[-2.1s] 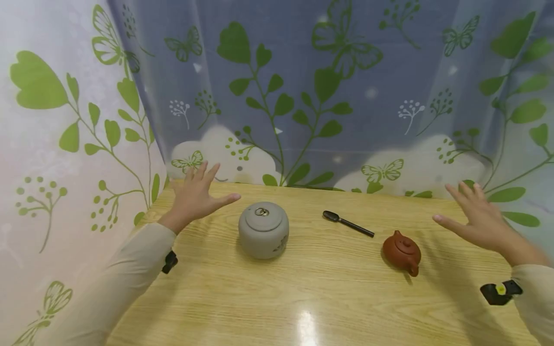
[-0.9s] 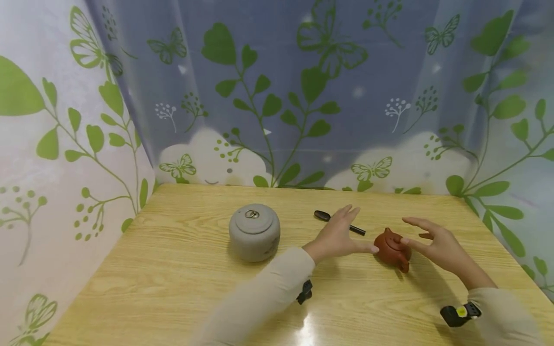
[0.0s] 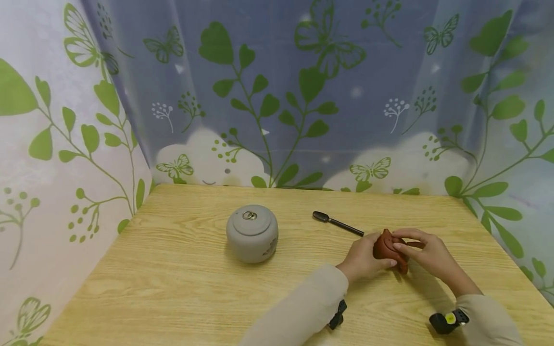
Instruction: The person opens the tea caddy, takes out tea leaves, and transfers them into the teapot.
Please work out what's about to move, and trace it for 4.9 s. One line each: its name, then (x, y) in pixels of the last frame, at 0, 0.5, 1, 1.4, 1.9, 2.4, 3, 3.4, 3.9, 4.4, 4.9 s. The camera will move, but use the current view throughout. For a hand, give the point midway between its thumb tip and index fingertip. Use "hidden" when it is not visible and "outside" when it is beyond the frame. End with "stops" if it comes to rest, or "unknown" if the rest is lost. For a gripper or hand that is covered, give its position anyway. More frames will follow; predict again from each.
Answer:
red clay teapot lid: (395, 244) (394, 244) (395, 243) (401, 236) (416, 240) (419, 252) stops
left hand: (386, 244) (382, 242) (383, 243) (382, 242) (382, 242) (381, 242) (381, 242) (380, 241) (367, 217) (332, 193) (288, 184)
right hand: (387, 236) (388, 236) (388, 235) (396, 231) (410, 233) (413, 243) (412, 244) (412, 243) (402, 225) (369, 214) (331, 212)

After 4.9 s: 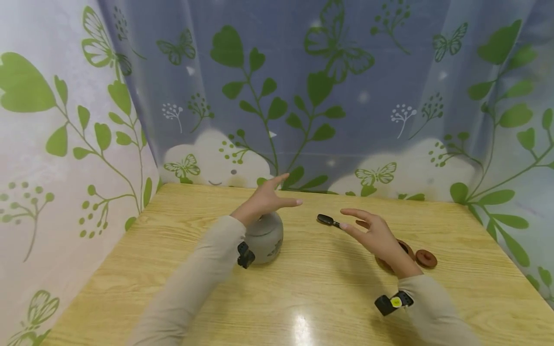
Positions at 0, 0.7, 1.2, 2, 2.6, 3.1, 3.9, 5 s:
gray tea caddy lid: (261, 224) (261, 224) (256, 220) (256, 220) (256, 220) (260, 214) (293, 215) (308, 244)
left hand: (295, 186) (249, 204) (247, 220) (249, 222) unknown
right hand: (337, 215) (290, 214) (265, 217) (259, 218) (259, 217) (262, 211) (293, 213) (306, 237)

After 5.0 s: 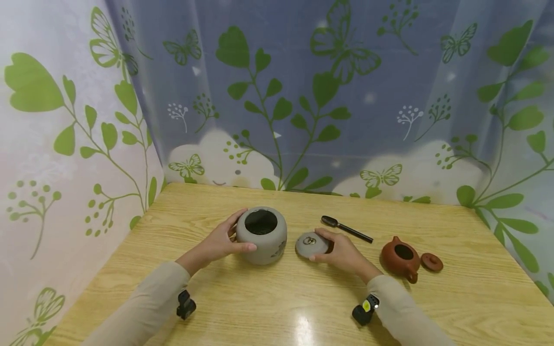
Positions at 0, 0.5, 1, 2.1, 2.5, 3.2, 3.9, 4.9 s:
black tea scoop: (347, 229) (347, 229) (347, 229) (346, 228) (346, 229) (345, 228) (342, 226) (321, 213)
right hand: (310, 239) (311, 240) (311, 241) (332, 224) (339, 222) (343, 225) (342, 224) (321, 208)

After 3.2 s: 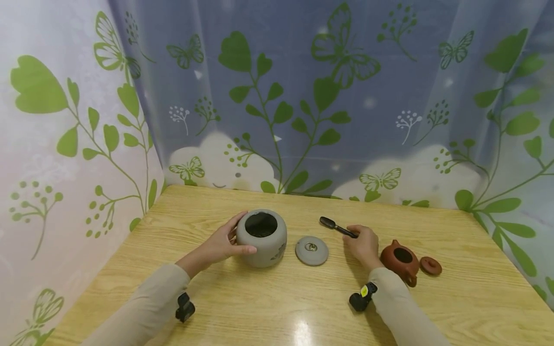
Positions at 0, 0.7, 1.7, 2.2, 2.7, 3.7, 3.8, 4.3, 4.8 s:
black tea scoop: (345, 231) (342, 228) (321, 215) (313, 211) (301, 212) (276, 220) (275, 220) (274, 223) (273, 224)
right hand: (342, 228) (341, 227) (321, 211) (319, 206) (307, 207) (277, 212) (276, 212) (272, 215) (270, 219)

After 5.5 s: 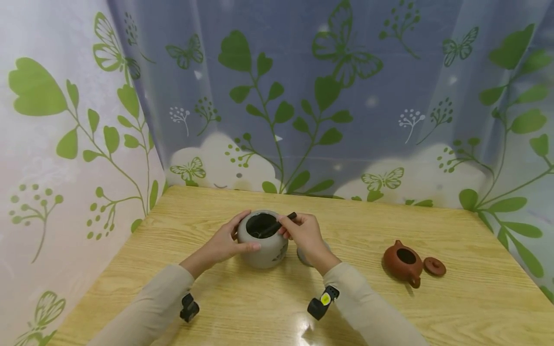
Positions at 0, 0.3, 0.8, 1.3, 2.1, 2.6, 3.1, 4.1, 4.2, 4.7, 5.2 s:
black tea scoop: (276, 226) (276, 226) (278, 222) (283, 219) (307, 210) (344, 214) (384, 219) (435, 253) (437, 255) (441, 258) (439, 253)
right hand: (279, 219) (281, 218) (287, 213) (293, 211) (318, 203) (353, 205) (391, 211) (440, 243) (442, 245) (446, 251) (439, 246)

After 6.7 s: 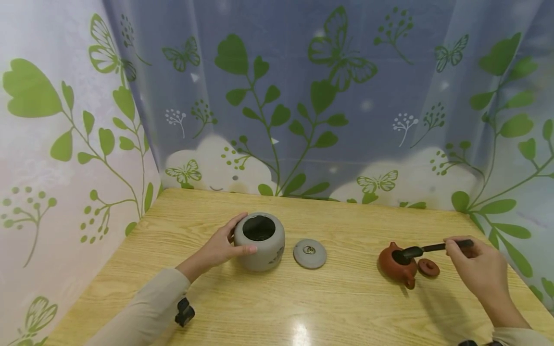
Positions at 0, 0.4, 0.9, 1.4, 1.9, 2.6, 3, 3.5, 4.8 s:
black tea scoop: (436, 247) (430, 243) (388, 220) (327, 207) (282, 213) (271, 227) (272, 227) (274, 228) (300, 212)
right hand: (437, 236) (432, 236) (393, 214) (336, 199) (287, 205) (269, 221) (270, 220) (277, 218) (310, 205)

